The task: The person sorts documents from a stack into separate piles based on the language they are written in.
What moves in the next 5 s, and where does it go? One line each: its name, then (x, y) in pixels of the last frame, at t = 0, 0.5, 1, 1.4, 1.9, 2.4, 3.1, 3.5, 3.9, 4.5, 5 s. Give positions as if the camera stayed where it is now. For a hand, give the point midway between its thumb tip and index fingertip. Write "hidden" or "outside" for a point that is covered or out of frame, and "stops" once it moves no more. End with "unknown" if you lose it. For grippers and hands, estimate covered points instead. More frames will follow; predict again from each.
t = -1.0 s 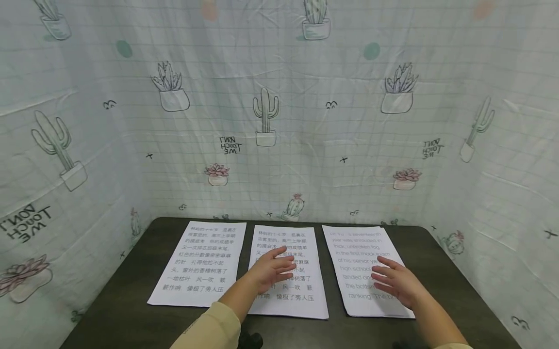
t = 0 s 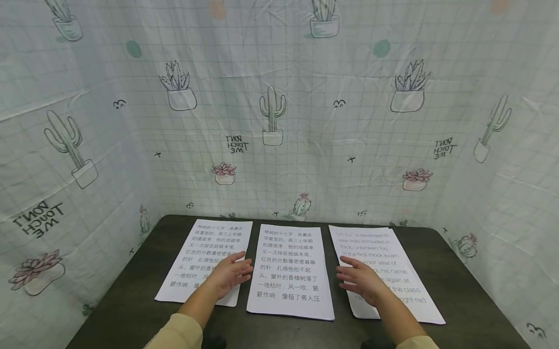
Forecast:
white sheet with large Chinese text: (291, 268) (291, 268) (292, 269) (292, 270) (292, 268) (292, 267) (296, 263) (296, 252) (285, 245) (252, 243) (230, 243)
left hand: (257, 256) (258, 267) (262, 274) (268, 276) (267, 279) (268, 276) (271, 270) (270, 262) (257, 260) (223, 257) (199, 256)
right hand: (349, 263) (343, 272) (342, 278) (341, 279) (338, 280) (338, 282) (340, 279) (343, 271) (333, 264) (299, 259) (275, 258)

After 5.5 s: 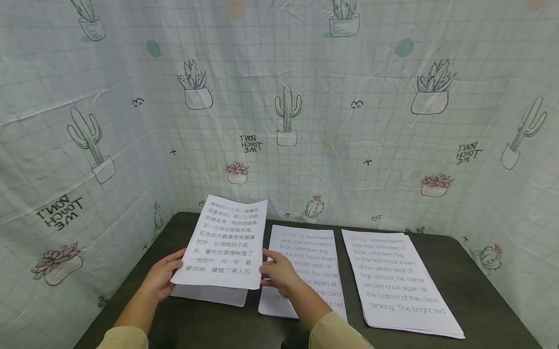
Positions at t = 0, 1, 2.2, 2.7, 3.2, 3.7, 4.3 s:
white sheet with large Chinese text: (226, 240) (221, 254) (220, 260) stops
left hand: (196, 254) (190, 257) (185, 261) (185, 257) (207, 249) (233, 245) (254, 245)
right hand: (271, 259) (261, 268) (256, 275) (258, 270) (273, 257) (295, 251) (319, 253)

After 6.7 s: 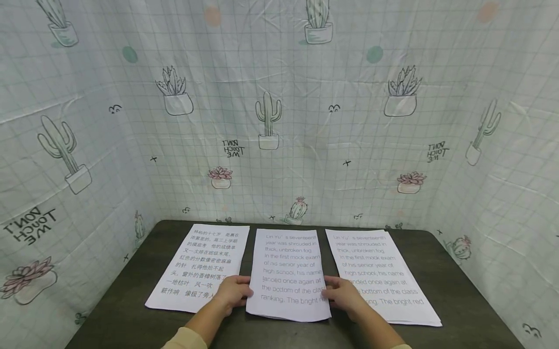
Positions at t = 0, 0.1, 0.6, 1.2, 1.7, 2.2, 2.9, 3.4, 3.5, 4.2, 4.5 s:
white sheet with English text: (288, 273) (287, 273) (287, 272) (287, 273) (291, 256) (291, 253) (298, 240) (315, 237) (320, 237) (358, 247) (370, 252)
left hand: (262, 285) (263, 284) (263, 282) (263, 279) (266, 271) (265, 270) (268, 262) (286, 256) (291, 256) (332, 267) (343, 272)
right hand: (332, 284) (332, 285) (331, 285) (331, 286) (332, 281) (332, 277) (342, 264) (365, 260) (371, 261) (415, 269) (428, 274)

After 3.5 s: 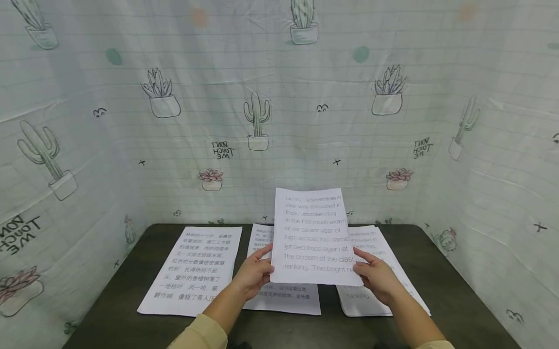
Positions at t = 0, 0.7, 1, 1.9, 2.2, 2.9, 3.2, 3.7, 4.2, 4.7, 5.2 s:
white sheet with English text: (312, 236) (349, 244) (360, 249) (366, 257) (367, 262) (367, 267) stops
left hand: (283, 255) (323, 265) (334, 269) (344, 276) (346, 280) (350, 282) (348, 280) (319, 264) (280, 249) (250, 247) (246, 261)
right hand: (362, 257) (404, 263) (416, 267) (421, 271) (422, 272) (422, 275) (421, 268) (401, 255) (371, 249) (346, 249) (331, 259)

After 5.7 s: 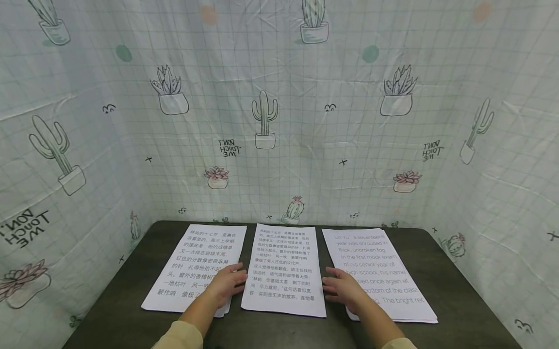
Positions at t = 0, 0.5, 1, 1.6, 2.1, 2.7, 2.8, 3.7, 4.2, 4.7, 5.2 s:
white sheet with small dense Chinese text: (285, 267) (286, 268) (288, 268) (288, 265) (288, 265) (289, 263) (290, 262) (283, 243) (258, 242) (231, 243) (211, 245)
left hand: (254, 269) (260, 280) (264, 281) (263, 274) (265, 274) (265, 269) (265, 268) (255, 258) (228, 256) (200, 259) (180, 260)
right hand: (333, 273) (332, 277) (331, 281) (331, 279) (330, 279) (332, 279) (333, 278) (331, 264) (304, 262) (278, 260) (257, 260)

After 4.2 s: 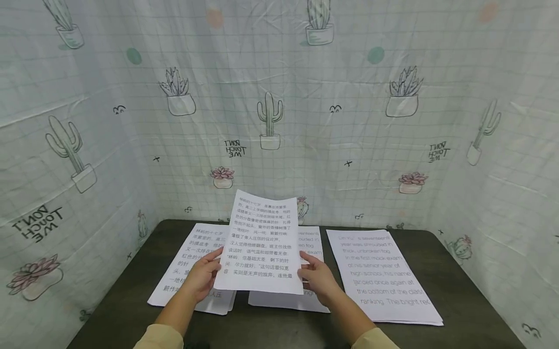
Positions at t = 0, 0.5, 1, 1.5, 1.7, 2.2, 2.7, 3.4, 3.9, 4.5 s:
white sheet with small dense Chinese text: (263, 241) (236, 241) (217, 243) (211, 246) (210, 250) (211, 259) stops
left hand: (233, 255) (206, 257) (186, 258) (181, 260) (180, 263) (179, 267) (178, 269) (173, 262) (198, 254) (233, 254)
right hand: (308, 262) (282, 260) (261, 259) (255, 263) (253, 267) (251, 272) (249, 276) (248, 272) (258, 264) (283, 260)

